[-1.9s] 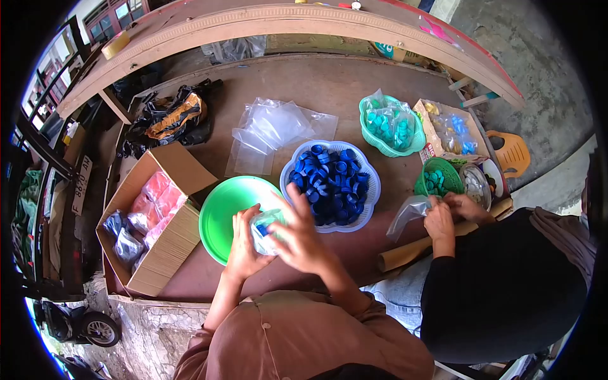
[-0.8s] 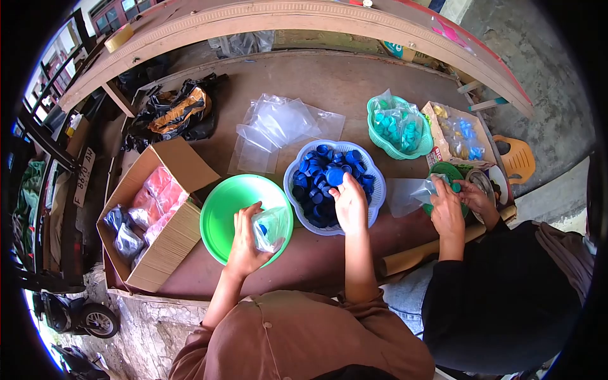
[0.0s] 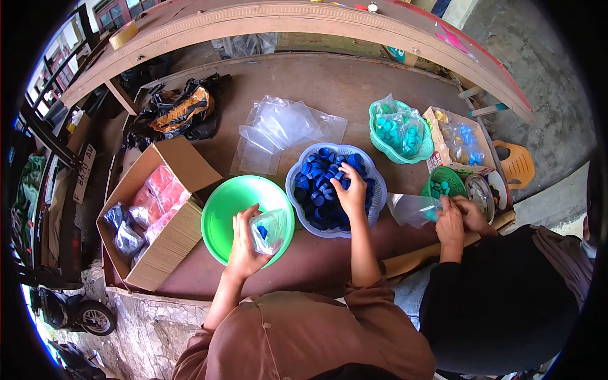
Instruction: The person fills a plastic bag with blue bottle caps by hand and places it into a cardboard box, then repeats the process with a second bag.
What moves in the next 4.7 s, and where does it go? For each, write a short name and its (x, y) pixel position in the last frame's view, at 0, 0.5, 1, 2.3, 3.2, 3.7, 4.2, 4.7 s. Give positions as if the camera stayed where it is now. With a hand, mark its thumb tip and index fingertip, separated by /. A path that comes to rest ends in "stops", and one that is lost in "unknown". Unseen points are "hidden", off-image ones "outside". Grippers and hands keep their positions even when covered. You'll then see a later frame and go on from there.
blue bottle cap: (345, 182) (270, 235) hidden hidden hidden hidden hidden hidden
blue bottle cap: hidden hidden hidden (339, 194) (354, 204) hidden hidden hidden
right hand: (333, 181)/(340, 165) (278, 243)/(276, 224) (309, 174)/(315, 160) (336, 192)/(336, 186) (356, 205)/(344, 208) (281, 231)/(283, 222) (323, 190)/(330, 193) (341, 194)/(335, 190)

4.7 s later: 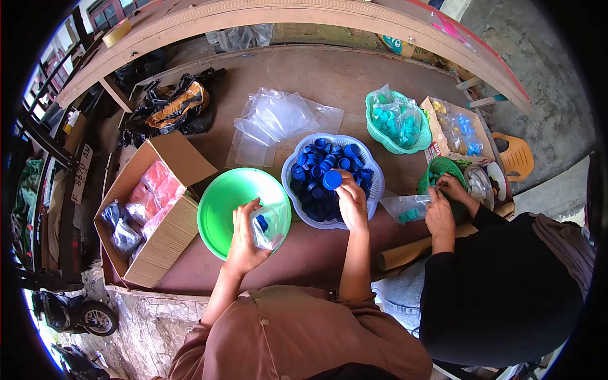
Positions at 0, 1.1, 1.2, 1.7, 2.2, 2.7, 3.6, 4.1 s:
blue bottle cap: (332, 180) (268, 218) hidden hidden hidden hidden hidden hidden
blue bottle cap: hidden hidden hidden (329, 165) (337, 171) (306, 201) hidden hidden
blue bottle cap: hidden hidden hidden hidden hidden hidden (331, 160) (323, 174)
right hand: (337, 184)/(331, 180) (276, 232)/(275, 212) (270, 237)/(268, 214) (328, 169)/(334, 156) (339, 172)/(339, 165) (308, 210)/(311, 189) (330, 167)/(332, 151) (329, 175)/(330, 168)

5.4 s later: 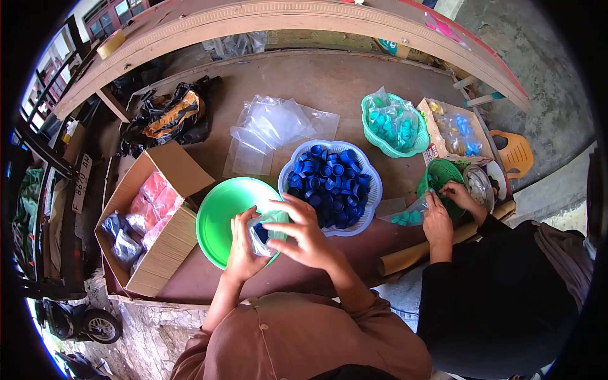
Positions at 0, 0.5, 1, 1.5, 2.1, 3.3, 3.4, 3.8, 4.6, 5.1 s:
blue bottle cap: hidden (351, 158) (315, 185) hidden hidden hidden hidden hidden hidden hidden
blue bottle cap: hidden hidden hidden (341, 172) (332, 187) hidden hidden hidden hidden hidden
right hand: (271, 244)/(267, 228) (343, 157)/(358, 157) (312, 194)/(321, 175) (335, 172)/(341, 165) (328, 187)/(328, 176) (359, 170)/(357, 171) (362, 178)/(357, 175) (271, 244)/(271, 236) (370, 193)/(364, 188) (267, 248)/(265, 241)

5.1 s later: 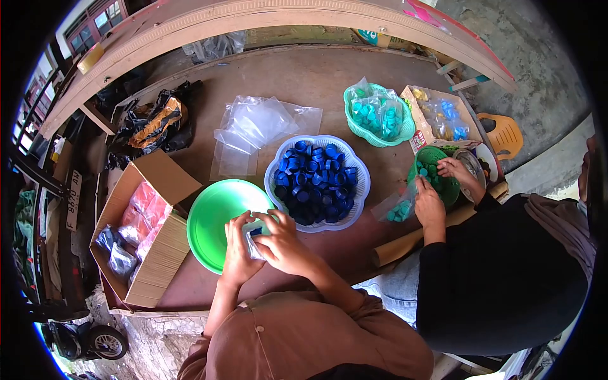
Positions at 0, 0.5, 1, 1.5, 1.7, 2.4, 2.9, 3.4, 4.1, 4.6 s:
blue bottle cap: hidden hidden hidden hidden (351, 173) (319, 192) hidden hidden hidden hidden
blue bottle cap with pale top: hidden hidden hidden hidden hidden hidden hidden (349, 171) (288, 197) (314, 204)
left hand: (267, 248)/(247, 212) (266, 246)/(245, 211) (261, 243)/(249, 222) (262, 243)/(247, 227) (263, 244)/(248, 226) (264, 244)/(253, 221) (261, 245)/(251, 221) stops
right hand: (258, 249)/(255, 242) (338, 184)/(341, 180) (345, 185)/(337, 180) (317, 187)/(317, 181) (354, 173)/(353, 165) (325, 198)/(321, 196) (338, 181)/(339, 176) (357, 175)/(355, 176) (304, 200)/(293, 194) (321, 191)/(313, 205)

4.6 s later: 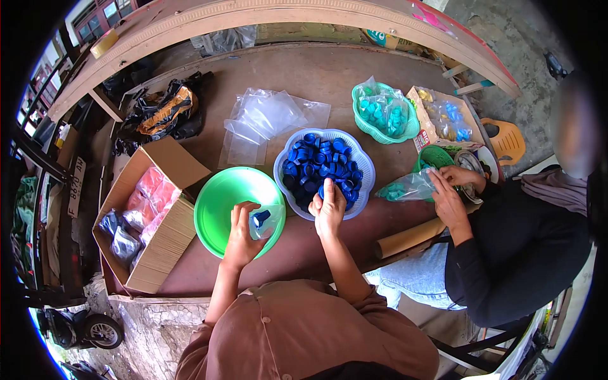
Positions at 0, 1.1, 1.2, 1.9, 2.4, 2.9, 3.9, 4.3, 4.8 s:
clear plastic bag with blue caps: (264, 221) (254, 221) (256, 222) (252, 222) (257, 220) (258, 221) (255, 222) (248, 220) (240, 194)
left hand: (268, 231)/(258, 207) (259, 233)/(246, 205) (260, 234)/(249, 207) (255, 236)/(247, 207) (261, 230)/(252, 204) (262, 233)/(253, 206) (261, 237)/(248, 205) (248, 228)/(247, 199) (250, 235)/(234, 190)
right hand: (330, 179)/(322, 192) (354, 184)/(353, 179) (355, 181)/(355, 173) (334, 175)/(335, 162) (342, 172)/(328, 171) (267, 217)/(272, 204) (273, 218)/(277, 199) (260, 220)/(262, 215) (253, 194)/(251, 189)

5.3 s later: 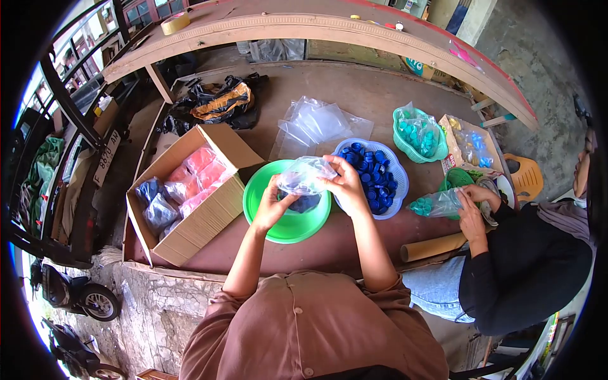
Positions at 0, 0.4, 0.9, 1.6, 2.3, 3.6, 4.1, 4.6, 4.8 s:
clear plastic bag with blue caps: (304, 183) (298, 206) (294, 226) (290, 227) (299, 218) (293, 198) (296, 183) (308, 191) (306, 176)
left hand: (299, 195)/(293, 176) (282, 201)/(288, 194) (273, 220)/(272, 223) (284, 246)/(257, 204) (278, 220)/(283, 207) (293, 201)/(291, 199) (287, 186)/(293, 190) (305, 213)/(299, 186) (313, 219)/(303, 188)
right hand: (317, 180)/(323, 158) (301, 207)/(305, 199) (307, 224)/(308, 215) (308, 214)/(309, 212) (341, 193)/(343, 190) (328, 170)/(342, 147) (305, 194)/(311, 193) (319, 182)/(320, 185) (322, 182)/(313, 180)

